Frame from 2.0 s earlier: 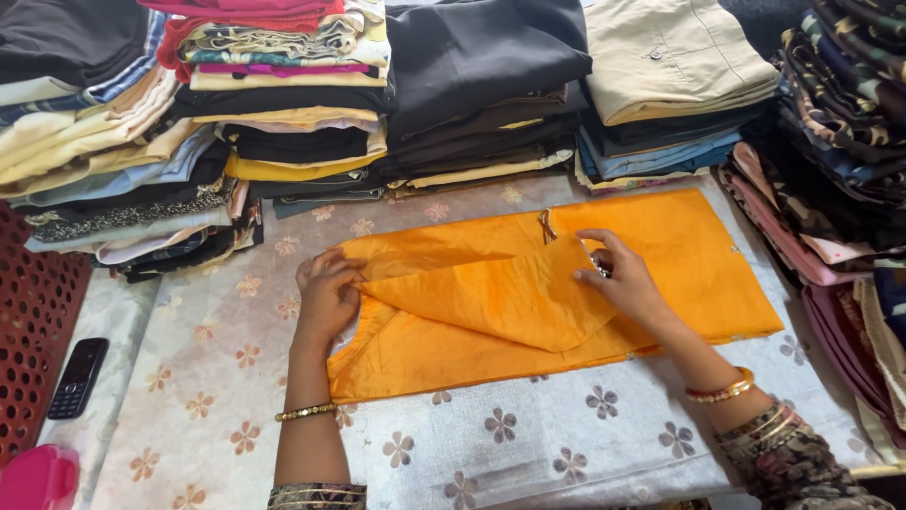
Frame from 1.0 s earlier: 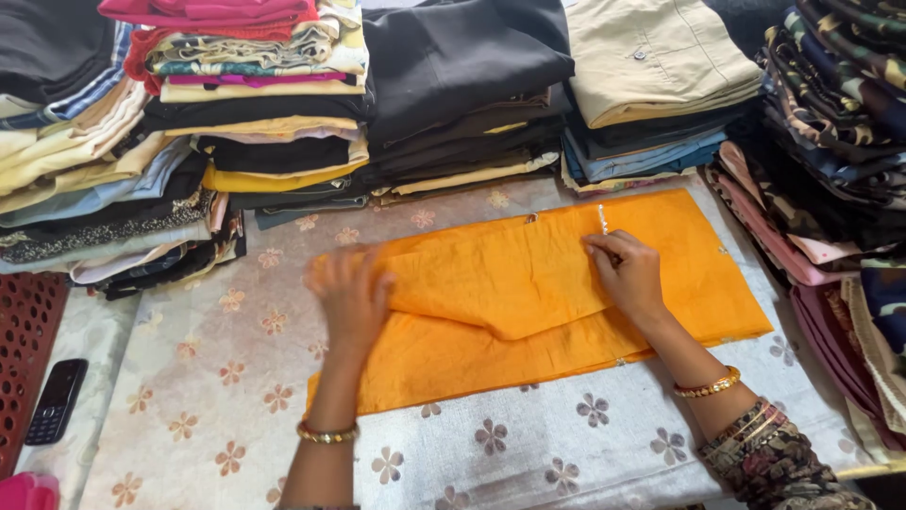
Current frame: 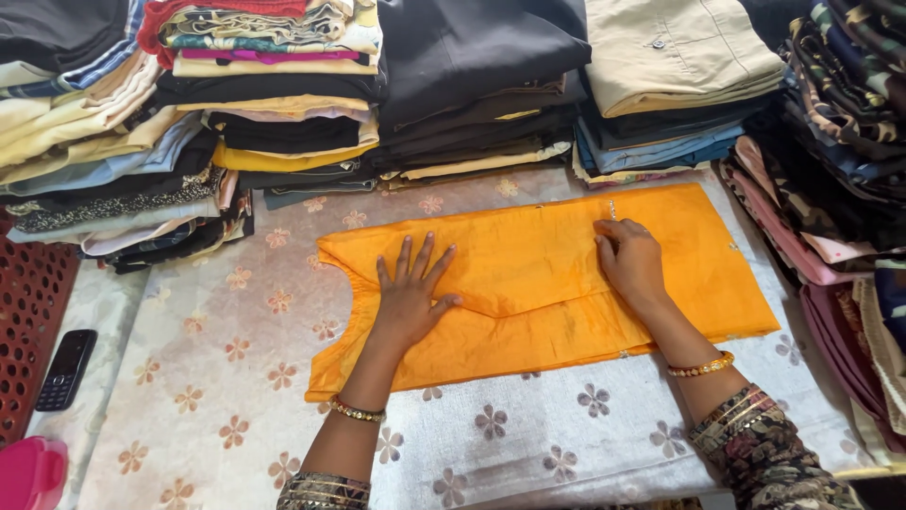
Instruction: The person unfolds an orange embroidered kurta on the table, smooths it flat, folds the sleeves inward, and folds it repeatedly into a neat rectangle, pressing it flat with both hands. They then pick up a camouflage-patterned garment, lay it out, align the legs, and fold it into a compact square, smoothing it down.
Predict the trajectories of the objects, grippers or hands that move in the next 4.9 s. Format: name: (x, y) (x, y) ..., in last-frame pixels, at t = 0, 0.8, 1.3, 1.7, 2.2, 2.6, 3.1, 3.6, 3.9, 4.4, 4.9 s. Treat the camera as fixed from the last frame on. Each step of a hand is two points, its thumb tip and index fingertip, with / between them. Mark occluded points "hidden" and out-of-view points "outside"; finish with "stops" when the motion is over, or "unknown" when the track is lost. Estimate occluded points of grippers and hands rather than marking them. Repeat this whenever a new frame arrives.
orange embroidered kurta: (541, 289) (534, 292) (533, 293) (534, 293) (530, 293) (529, 292) (469, 292) (428, 304) (417, 306) (409, 310) (457, 272)
left hand: (462, 300)/(453, 251) (512, 291)/(505, 241) (512, 290)/(505, 242) (533, 291)/(530, 250) (572, 321)/(572, 269) (573, 320)/(571, 269) (479, 254)/(499, 217) (345, 308)/(311, 282) (343, 349)/(297, 297) (343, 365)/(303, 343) (362, 324)/(347, 281)
right hand: (599, 236)/(600, 226) (538, 265)/(545, 220) (559, 252)/(565, 215) (567, 247)/(571, 213) (658, 220)/(669, 205) (692, 257)/(714, 197) (495, 252)/(490, 173) (350, 345)/(339, 275) (363, 278)/(339, 240) (332, 278)/(322, 231) (426, 182)/(420, 144)

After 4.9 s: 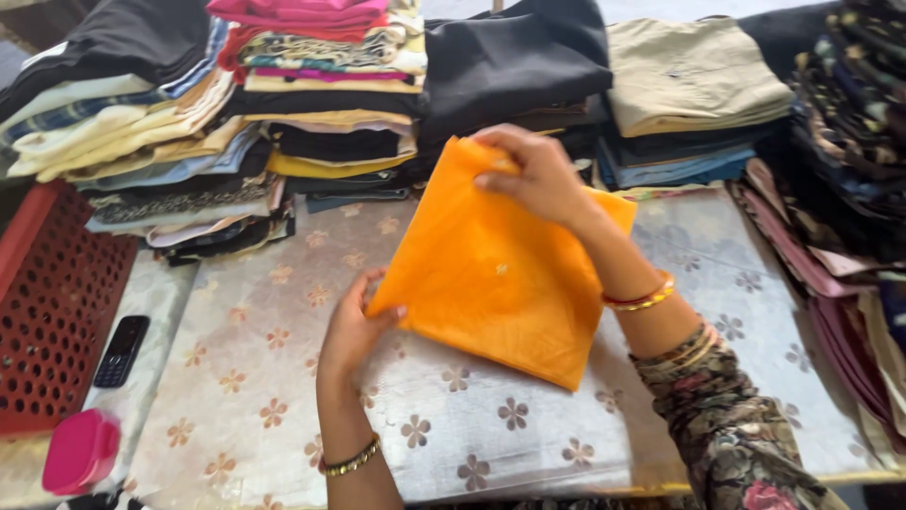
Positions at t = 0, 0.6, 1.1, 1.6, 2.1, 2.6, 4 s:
orange embroidered kurta: (498, 266) (541, 289) (536, 295) (532, 302) (535, 297) (535, 299) (518, 297)
left hand: (403, 312)/(391, 272) (467, 386)/(504, 364) (470, 327)/(455, 295) (468, 334)/(458, 291) (603, 331)/(605, 276) (616, 318)/(610, 260) (610, 283)/(584, 239)
right hand: (478, 180)/(476, 145) (660, 352)/(648, 339) (624, 317)/(629, 288) (620, 339)/(619, 317) (629, 298)/(622, 267) (670, 257)/(602, 250) (589, 332)/(570, 321)

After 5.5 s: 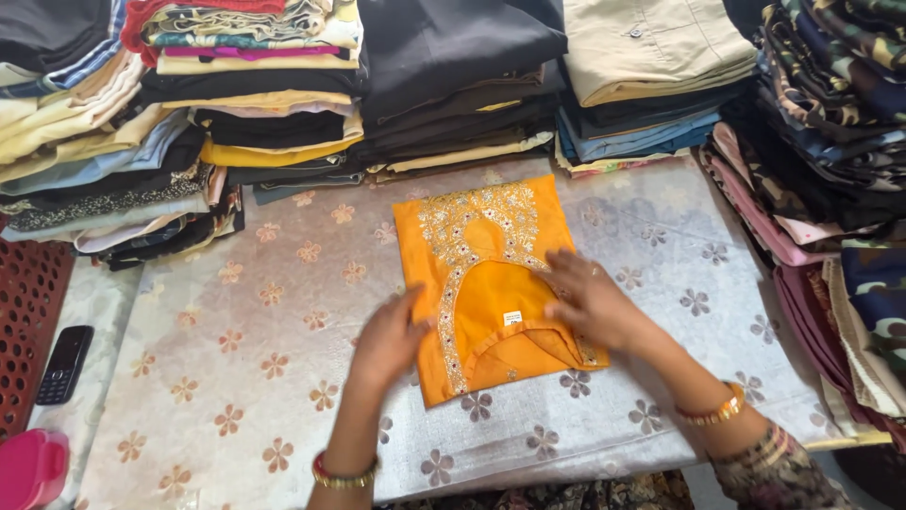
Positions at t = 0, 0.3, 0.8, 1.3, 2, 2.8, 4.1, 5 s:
left hand: (431, 321)/(420, 284) (406, 211)/(395, 197) (413, 216)/(413, 191) (466, 230)/(453, 196) (474, 380)/(466, 323) (471, 260)/(473, 237) (502, 424)/(499, 357) (414, 283)/(394, 251)
right hand: (545, 311)/(536, 268) (539, 195)/(560, 163) (544, 184)/(553, 153) (488, 228)/(487, 191) (552, 337)/(539, 294) (511, 287)/(499, 244) (567, 352)/(557, 308) (566, 265)/(567, 232)

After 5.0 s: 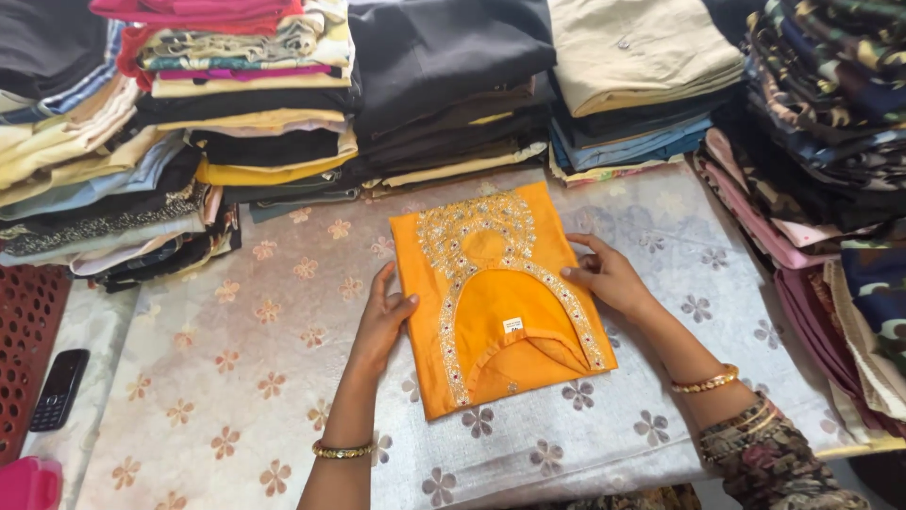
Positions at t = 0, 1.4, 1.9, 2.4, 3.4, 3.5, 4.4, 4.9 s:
orange embroidered kurta: (500, 295) (499, 293) (500, 297) (500, 297) (522, 303) (514, 288) (507, 300) (510, 297)
left hand: (414, 300)/(393, 269) (416, 308)/(416, 275) (422, 311)/(418, 279) (418, 313)/(408, 278) (404, 257)/(402, 253) (415, 253)/(409, 246) (442, 336)/(489, 298) (520, 284)/(519, 247)
right hand: (565, 277)/(564, 245) (564, 274)/(562, 233) (559, 289)/(548, 255) (568, 285)/(564, 245) (602, 237)/(601, 234) (576, 241)/(578, 234) (581, 308)/(547, 282) (590, 336)/(550, 297)

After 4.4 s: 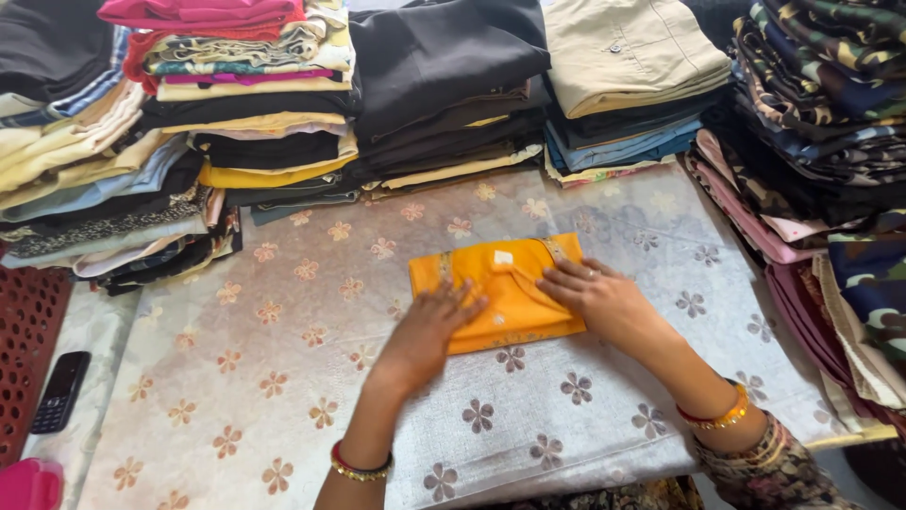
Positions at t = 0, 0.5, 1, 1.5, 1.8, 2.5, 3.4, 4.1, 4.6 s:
orange embroidered kurta: (501, 293) (505, 290) (505, 293) (504, 293) (505, 293) (502, 292) (501, 294) (510, 292) (506, 312)
left hand: (438, 331)/(484, 292) (514, 277)/(513, 240) (525, 322)/(523, 273) (513, 350)/(522, 301) (513, 346)/(522, 297) (514, 342)/(507, 277) (439, 328)/(415, 297) (453, 330)/(413, 270) (449, 350)/(419, 299)
right hand: (575, 300)/(541, 274) (585, 327)/(544, 289) (501, 310)/(491, 253) (500, 326)/(490, 262) (498, 319)/(497, 256) (529, 356)/(528, 278) (570, 294)/(590, 241) (578, 291)/(585, 246) (570, 306)/(575, 265)

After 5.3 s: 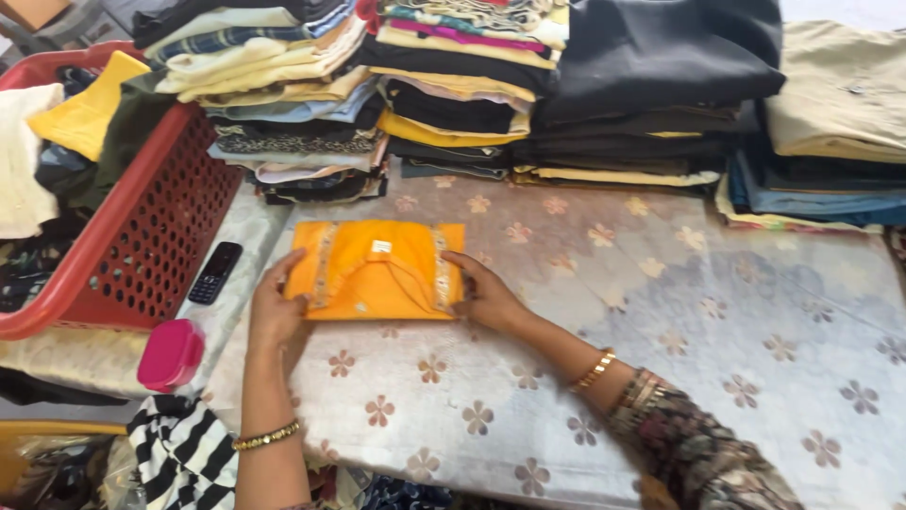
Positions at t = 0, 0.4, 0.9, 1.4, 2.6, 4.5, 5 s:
orange embroidered kurta: (377, 271) (332, 244) (337, 243) (301, 176) (312, 308) (324, 284) (324, 284)
left hand: (312, 300)/(307, 253) (283, 276)/(277, 246) (268, 275)/(278, 247) (163, 142)/(175, 122) (251, 264)/(242, 266) unknown
right hand: (452, 313)/(442, 256) (398, 299)/(387, 231) (398, 243)/(386, 229) (373, 123)/(379, 119) (389, 344)/(374, 309) (697, 339)/(690, 305) (692, 334)/(684, 302)

